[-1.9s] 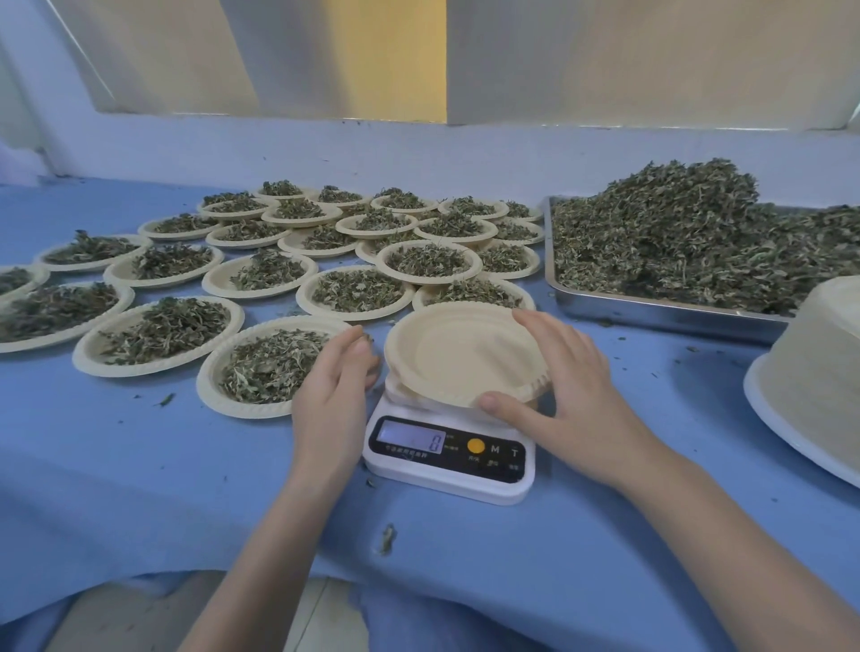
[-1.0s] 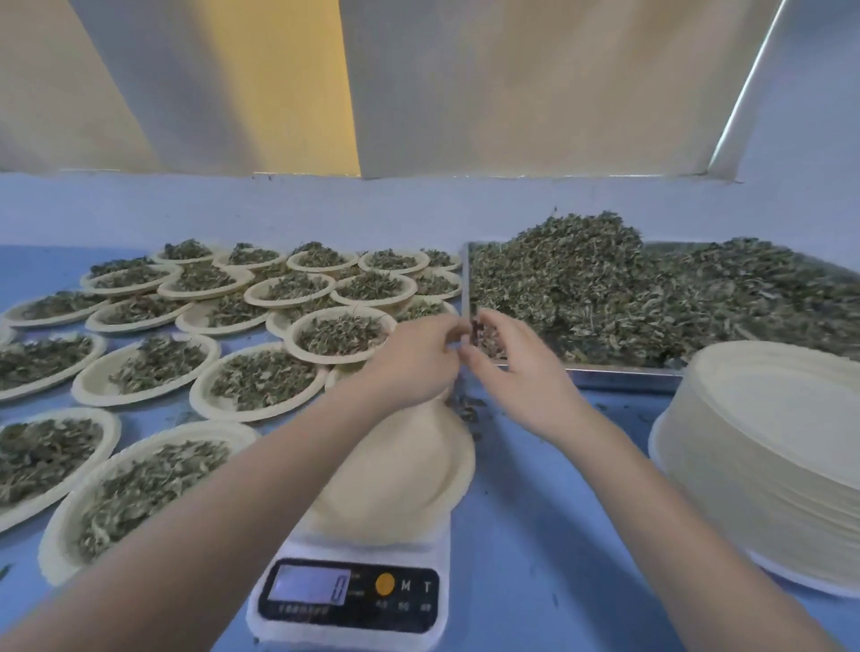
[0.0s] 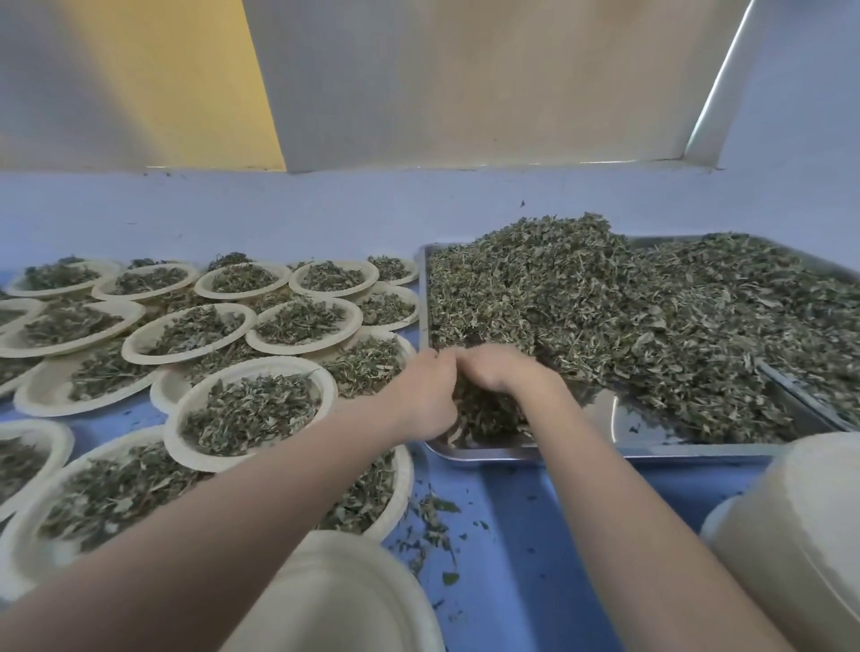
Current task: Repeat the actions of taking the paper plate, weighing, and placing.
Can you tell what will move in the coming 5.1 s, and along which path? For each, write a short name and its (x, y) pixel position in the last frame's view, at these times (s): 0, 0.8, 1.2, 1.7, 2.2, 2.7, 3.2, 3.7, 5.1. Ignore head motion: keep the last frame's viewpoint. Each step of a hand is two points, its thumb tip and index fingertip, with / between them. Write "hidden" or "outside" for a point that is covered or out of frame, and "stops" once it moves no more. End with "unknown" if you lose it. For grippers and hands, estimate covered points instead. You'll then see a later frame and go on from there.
handful of dried leaves: (481, 407) (475, 421) (444, 415) (450, 409) (490, 360) (272, 597) (300, 633) stops
left hand: (437, 392)/(455, 356) (440, 375)/(450, 332) (405, 372)/(424, 330) (414, 385)/(424, 336) (416, 362)/(418, 359) (173, 472)/(214, 470) (125, 530)/(175, 500) (240, 448)/(290, 419) (451, 362)/(467, 329)
right hand: (452, 344)/(452, 351) (488, 375)/(513, 376) (421, 393)/(442, 400) (427, 394)/(451, 422) (496, 329)/(496, 336) (143, 635)/(186, 642) (224, 621)/(186, 550) (271, 490)/(256, 587) (460, 406)/(476, 365)

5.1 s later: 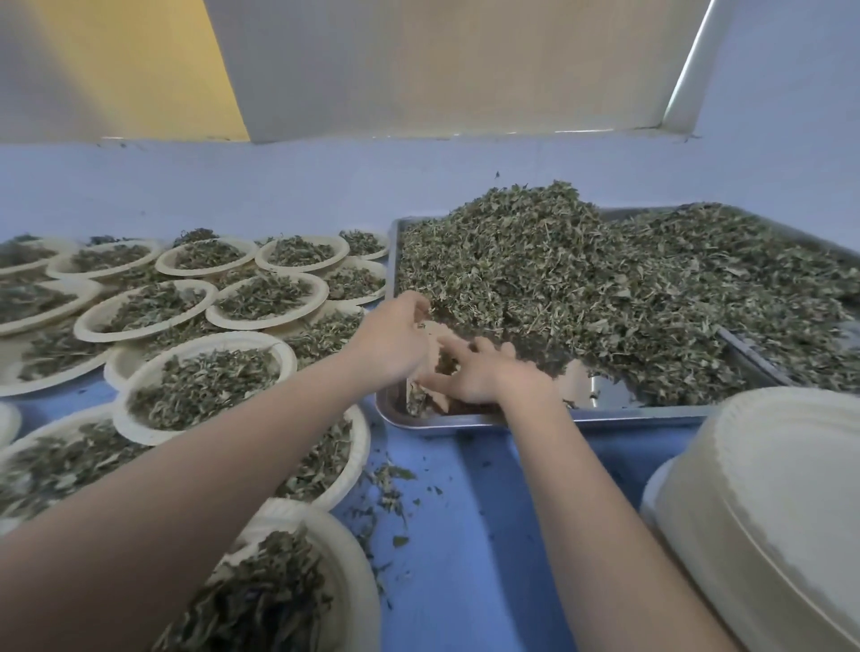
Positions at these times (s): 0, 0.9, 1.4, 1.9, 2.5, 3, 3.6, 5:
handful of dried leaves: (433, 387) (270, 432) outside hidden hidden hidden hidden hidden
left hand: (409, 333)/(427, 300) (231, 391)/(278, 334) (12, 616)/(63, 558) (57, 590)/(108, 516) (63, 588)/(83, 514) outside/(8, 551) (168, 498)/(193, 429) (10, 601)/(34, 528)
right hand: (422, 377)/(441, 337) (245, 381)/(260, 460) (120, 643)/(41, 644) (198, 651)/(201, 512) (217, 650)/(238, 504) (140, 610)/(107, 643) (299, 386)/(277, 387) (171, 616)/(146, 598)

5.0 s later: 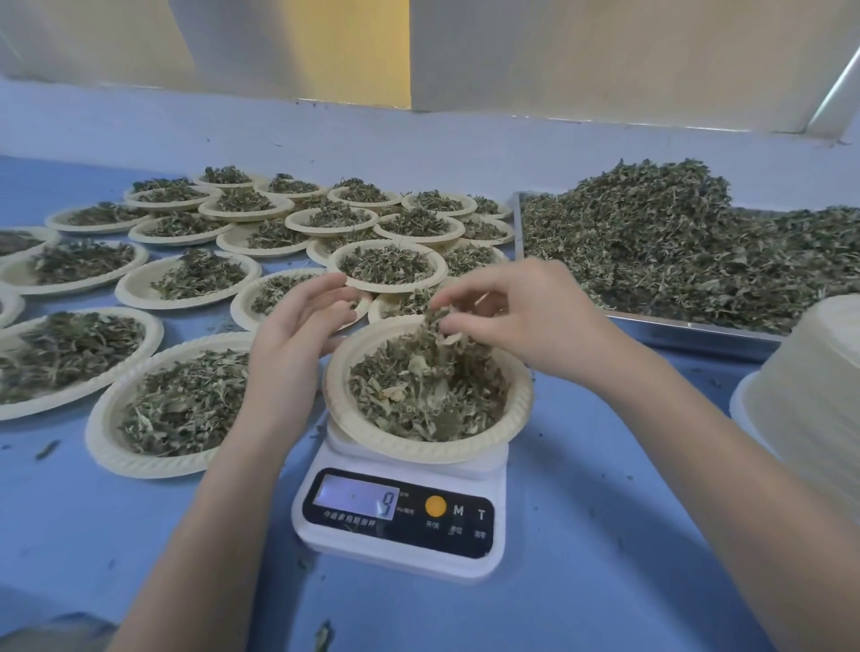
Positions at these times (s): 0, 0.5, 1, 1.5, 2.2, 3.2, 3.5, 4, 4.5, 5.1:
pinch of dried leaves: (435, 329) (449, 286) (448, 288) (564, 241) hidden hidden hidden hidden hidden hidden
pinch of dried leaves: hidden hidden hidden hidden hidden (438, 301) (453, 278) (439, 291) (432, 294) hidden
left hand: (342, 305)/(350, 275) (344, 306)/(349, 278) (354, 308)/(352, 282) (358, 315)/(360, 286) (352, 313)/(354, 289) stops
right hand: (434, 324)/(422, 312) (459, 281)/(450, 257) (459, 286)/(453, 262) (573, 230)/(561, 221) (407, 354)/(389, 326) (432, 303)/(424, 293) (447, 282)/(441, 268) (437, 294)/(429, 279) (431, 298)/(423, 281) (505, 278)/(514, 297)

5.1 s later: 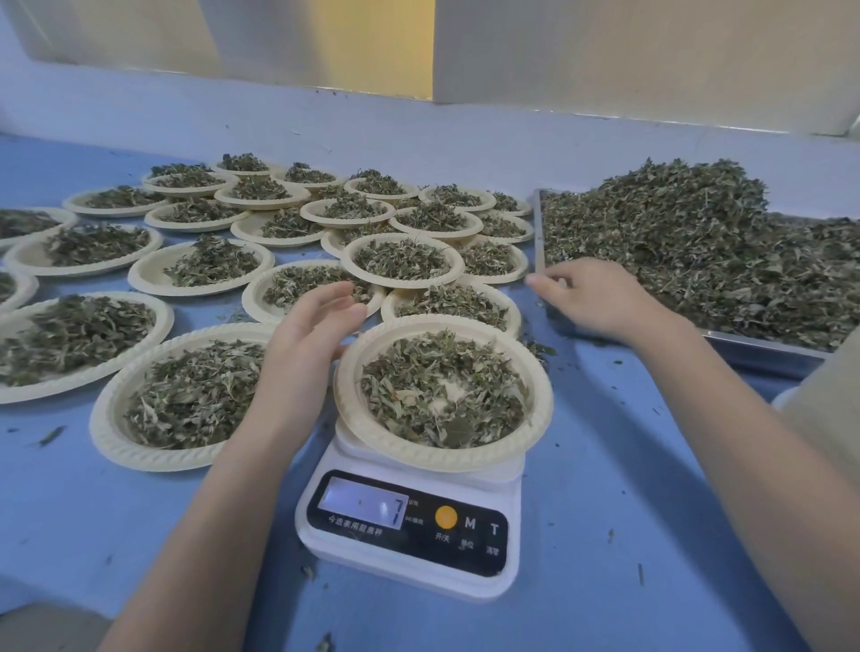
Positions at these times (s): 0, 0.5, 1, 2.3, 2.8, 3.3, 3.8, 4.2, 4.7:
paper plate: (443, 391) (443, 391) (444, 376) (292, 241) stops
paper plate: hidden hidden hidden hidden outside outside outside (755, 296) (449, 376)
left hand: (361, 305)/(364, 278) (358, 302)/(358, 277) (359, 337)/(379, 293) (305, 181)/(292, 154) (728, 274)/(747, 280) (851, 350)/outside outside (639, 251)/(654, 247) (387, 331)/(376, 310)
right hand: (525, 277)/(533, 298) (410, 357)/(398, 326) (502, 301)/(531, 354) (312, 173)/(337, 160) (752, 204)/(718, 243) outside outside (787, 224)/(776, 243) (490, 308)/(498, 325)

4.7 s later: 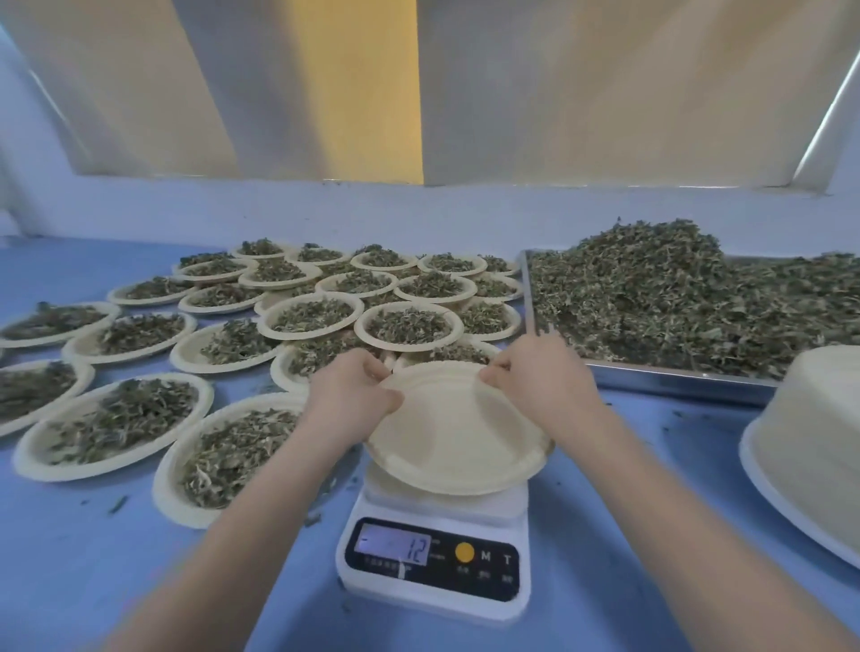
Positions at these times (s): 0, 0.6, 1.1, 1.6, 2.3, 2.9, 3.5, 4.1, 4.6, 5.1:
handful of dried leaves: hidden hidden hidden hidden hidden hidden (582, 351) (575, 356) (557, 359) (555, 355)
left hand: (400, 392)/(390, 374) (370, 368)/(363, 356) (354, 361)/(359, 341) (372, 369)/(377, 337) (359, 384)/(362, 351) (551, 335)/(546, 288) (554, 344)/(559, 329) (543, 350)/(560, 312) (536, 335)/(547, 289) (534, 329)/(541, 302)
right hand: (487, 366)/(496, 379) (505, 336)/(492, 346) (514, 338)/(494, 337) (512, 508)/(544, 366) (516, 528)/(555, 392) (590, 318)/(619, 295) (632, 345)/(665, 349) (550, 320)/(553, 317) (538, 335)/(536, 333) (539, 340)/(560, 361)

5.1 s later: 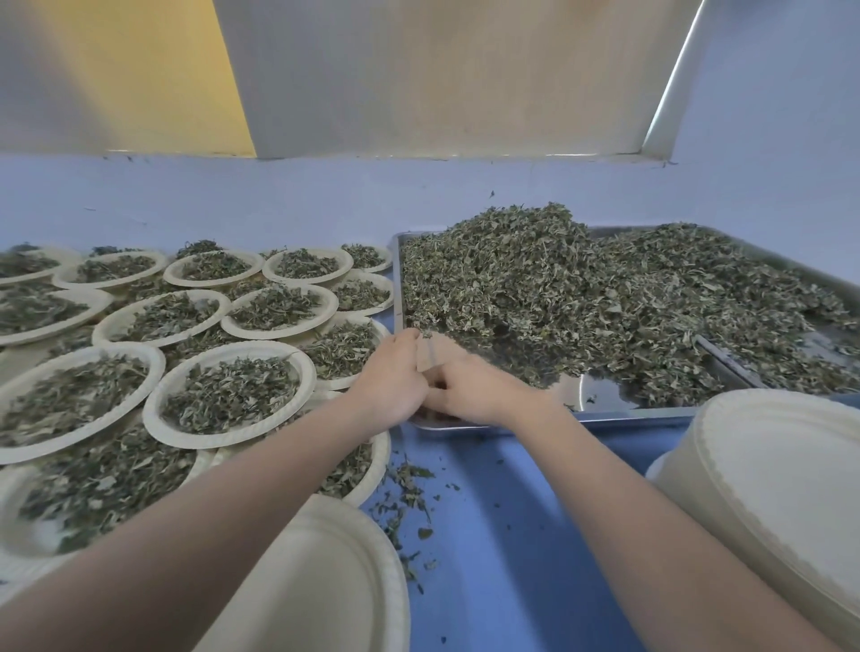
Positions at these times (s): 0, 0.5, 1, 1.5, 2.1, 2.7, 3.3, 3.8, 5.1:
paper plate: (293, 594) (293, 594) (293, 594) (293, 594) (293, 594) (185, 538) outside outside outside
handful of dried leaves: (433, 401) (467, 325) (236, 578) (274, 633) (274, 633) (140, 583) outside outside outside
left hand: (405, 371)/(411, 328) (391, 338)/(403, 349) (115, 408)/(178, 424) (86, 469)/(142, 451) (138, 454)/(189, 422) outside/(30, 459) outside outside (745, 468)/(734, 406)
right hand: (411, 386)/(439, 408) (486, 282)/(474, 299) (140, 530)/(143, 581) (206, 531)/(174, 467) (220, 436)/(203, 437) (224, 441)/(251, 400) outside outside (708, 389)/(740, 504)

